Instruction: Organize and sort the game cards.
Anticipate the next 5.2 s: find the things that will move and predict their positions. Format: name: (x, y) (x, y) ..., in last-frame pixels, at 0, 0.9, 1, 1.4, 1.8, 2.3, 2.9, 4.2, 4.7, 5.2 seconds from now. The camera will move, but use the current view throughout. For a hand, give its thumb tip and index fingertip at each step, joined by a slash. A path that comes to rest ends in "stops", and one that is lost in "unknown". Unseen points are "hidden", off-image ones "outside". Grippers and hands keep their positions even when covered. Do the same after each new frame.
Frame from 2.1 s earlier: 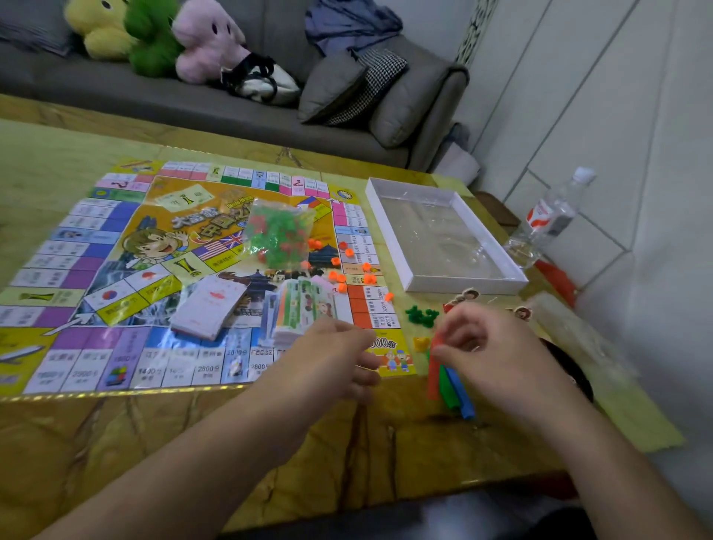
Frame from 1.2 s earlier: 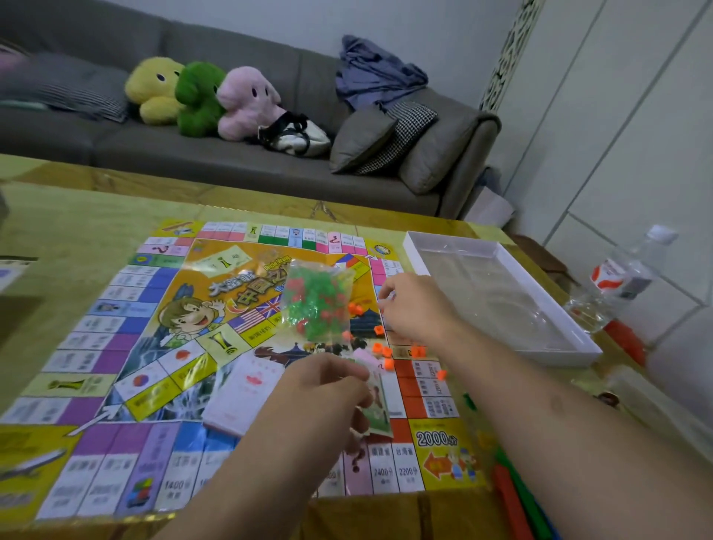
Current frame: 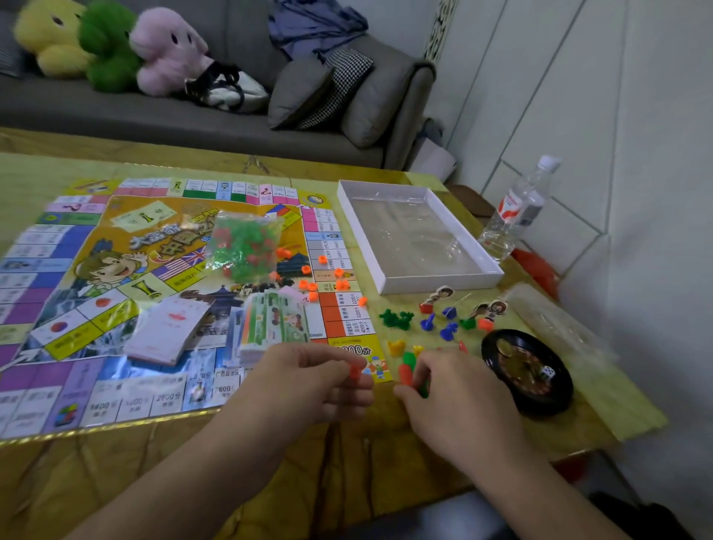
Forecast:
red stack of plastic game pieces: (407, 379) (377, 362) (374, 363) (373, 361) (381, 367) (364, 362) (383, 370) (361, 370) (343, 373) (358, 398)
small red game piece: (355, 371) (344, 351) (349, 352) (356, 350) (355, 353) (355, 351) (367, 352) (353, 339) (345, 342) (364, 367)
left hand: (345, 368)/(366, 369) (351, 363)/(343, 354) (357, 366)/(348, 357) (360, 365)/(353, 354) (359, 368)/(361, 342) (359, 366)/(360, 343) (358, 371)/(364, 349) (356, 344)/(360, 336) (338, 349)/(351, 345) (359, 376)/(377, 379)
right hand: (388, 380)/(417, 387) (381, 374)/(381, 369) (379, 372)/(378, 366) (377, 372)/(373, 366) (368, 362)/(370, 367) (370, 363)/(367, 373) (381, 370)/(370, 368) (370, 399)/(348, 345) (329, 409)/(343, 326) (331, 439)/(345, 361)

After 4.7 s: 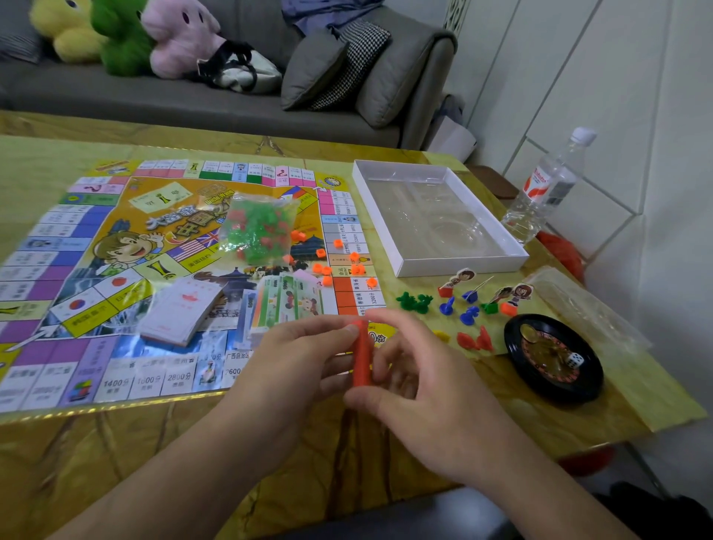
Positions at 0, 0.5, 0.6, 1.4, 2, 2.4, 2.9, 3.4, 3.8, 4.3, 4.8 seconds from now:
red stack of plastic game pieces: (362, 356) (378, 382) (385, 379) (426, 393) (400, 376) stops
small red game piece: (362, 324) (382, 351) (387, 346) (420, 364) (404, 353) (404, 353) hidden hidden hidden hidden hidden
orange stack of plastic game pieces: (372, 283) (372, 283) (372, 283) (372, 283) (350, 266) (337, 256) (296, 280) (301, 284) (298, 283) (294, 282) (290, 281)
left hand: (355, 332)/(368, 328) (376, 360)/(395, 364) (379, 357)/(395, 362) (344, 355)/(368, 352) (290, 306)/(309, 303) (272, 294)/(286, 291) (295, 281)/(307, 293) (297, 286)/(310, 289) (299, 279)/(311, 295) (281, 284)/(290, 279) (289, 287)/(297, 269)
right hand: (346, 393)/(360, 308) (348, 423)/(362, 344) (360, 422)/(371, 340) (423, 434)/(406, 330) (358, 273)/(347, 263) (338, 260)/(333, 255) (299, 295)/(291, 273) (311, 291)/(306, 283) (319, 286)/(305, 264) (354, 283)/(361, 280) (311, 290)/(308, 270)

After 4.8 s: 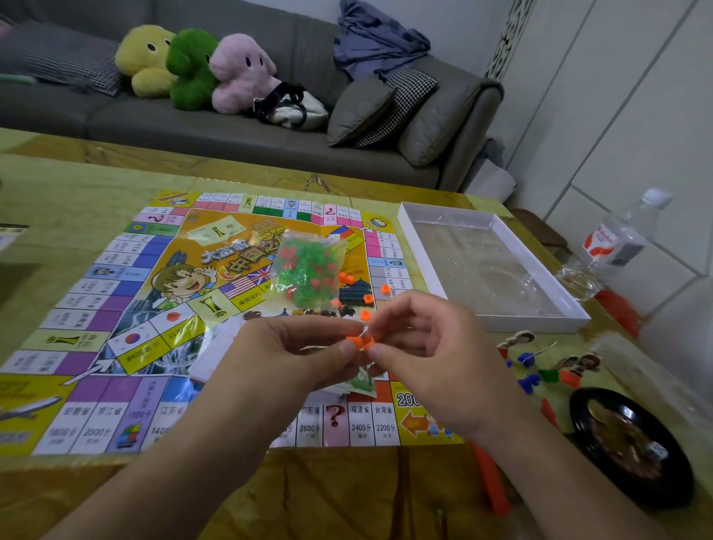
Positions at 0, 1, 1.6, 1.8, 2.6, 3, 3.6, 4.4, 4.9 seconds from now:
orange stack of plastic game pieces: (356, 343) (359, 362) (362, 354) (357, 354) (325, 314) (351, 310) (348, 311) (333, 319) (340, 313)
left hand: (352, 348)/(361, 328) (359, 363)/(371, 350) (357, 360)/(366, 351) (362, 364)/(363, 353) (324, 322)/(329, 311) (345, 326)/(359, 319) (350, 325)/(362, 315) (333, 329)/(343, 321) (339, 322)/(346, 314)
right hand: (372, 350)/(372, 330) (369, 371)/(370, 333) (377, 356)/(386, 331) (373, 359)/(373, 342) (372, 306)/(360, 298) (365, 320)/(365, 305) (363, 317)/(355, 297) (347, 330)/(348, 302) (340, 337)/(352, 290)

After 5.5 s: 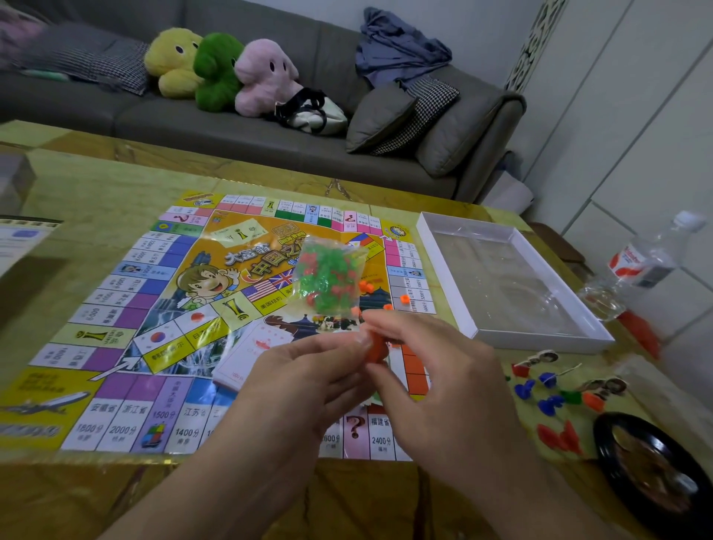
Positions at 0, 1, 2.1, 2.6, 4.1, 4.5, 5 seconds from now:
orange stack of plastic game pieces: (375, 345) (338, 313) (380, 356) (386, 338) (347, 317) stops
small orange game piece: (404, 299) (404, 299) (404, 299) (404, 299) (409, 300) (388, 303) hidden
left hand: (370, 340)/(373, 341) (347, 319)/(348, 305) (384, 378)/(388, 340) (387, 351)/(387, 330) (351, 322)/(351, 319) stops
right hand: (365, 365)/(368, 308) (372, 312)/(368, 297) (403, 366)/(406, 346) (405, 347)/(409, 327) (411, 303)/(400, 295) (401, 302)/(383, 297) (388, 301)/(378, 299)

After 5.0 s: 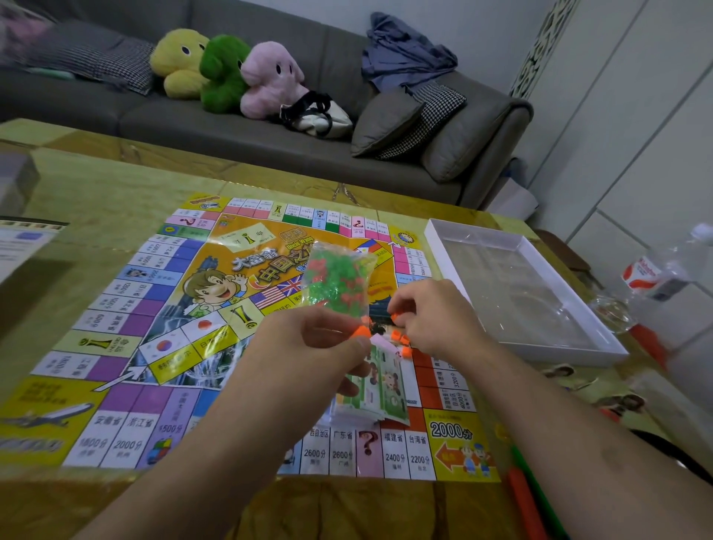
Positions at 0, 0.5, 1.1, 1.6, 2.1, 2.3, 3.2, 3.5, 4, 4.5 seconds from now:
orange stack of plastic game pieces: (361, 333) (374, 378) (393, 360) (418, 362) (429, 371) (426, 357) (418, 369) (415, 382) (380, 367) (352, 355)
left hand: (367, 337)/(367, 333) (393, 351)/(401, 374) (387, 349)/(385, 385) (426, 356)/(417, 384) (434, 376)/(429, 399) (430, 362)/(430, 389) (404, 362)/(433, 344) (406, 377)/(439, 359) (398, 356)/(405, 387) (351, 348)/(364, 368)
right hand: (400, 310)/(389, 308) (398, 364)/(409, 347) (393, 370)/(397, 362) (401, 373)/(414, 363) (416, 387)/(425, 368) (422, 371)/(413, 350) (422, 379)/(429, 358) (418, 384)/(421, 366) (397, 379)/(400, 340) (394, 350)/(391, 329)

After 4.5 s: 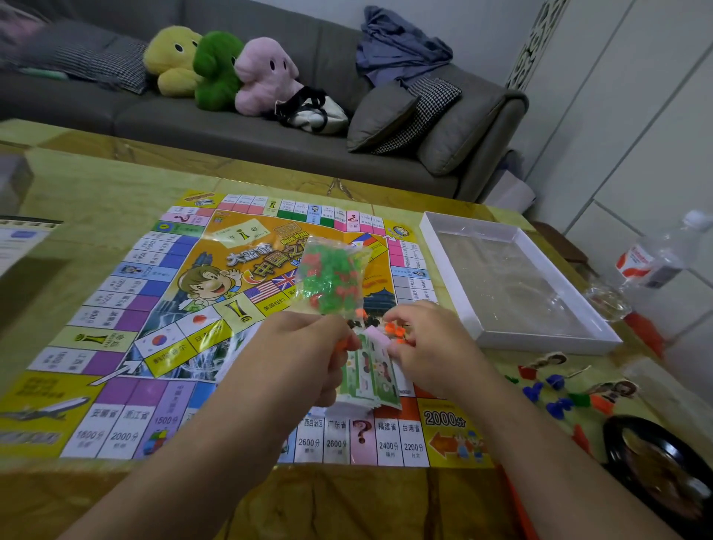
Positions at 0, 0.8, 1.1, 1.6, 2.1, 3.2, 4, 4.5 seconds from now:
orange stack of plastic game pieces: (342, 345) (389, 361) (402, 361) (394, 347) (403, 349) (408, 382) (394, 365) (410, 379)
left hand: (342, 338)/(353, 357) (386, 342)/(399, 375) (403, 351)/(415, 381) (391, 336)/(403, 360) (400, 344)/(407, 364) (416, 382)/(409, 408) (410, 360)/(415, 386) (413, 349)/(419, 396)
right hand: (388, 341)/(384, 321) (404, 344)/(401, 332) (414, 346)/(406, 334) (401, 358)/(410, 339) (404, 357)/(409, 340) (386, 399)/(399, 371) (414, 373)/(407, 339) (386, 390)/(409, 376)

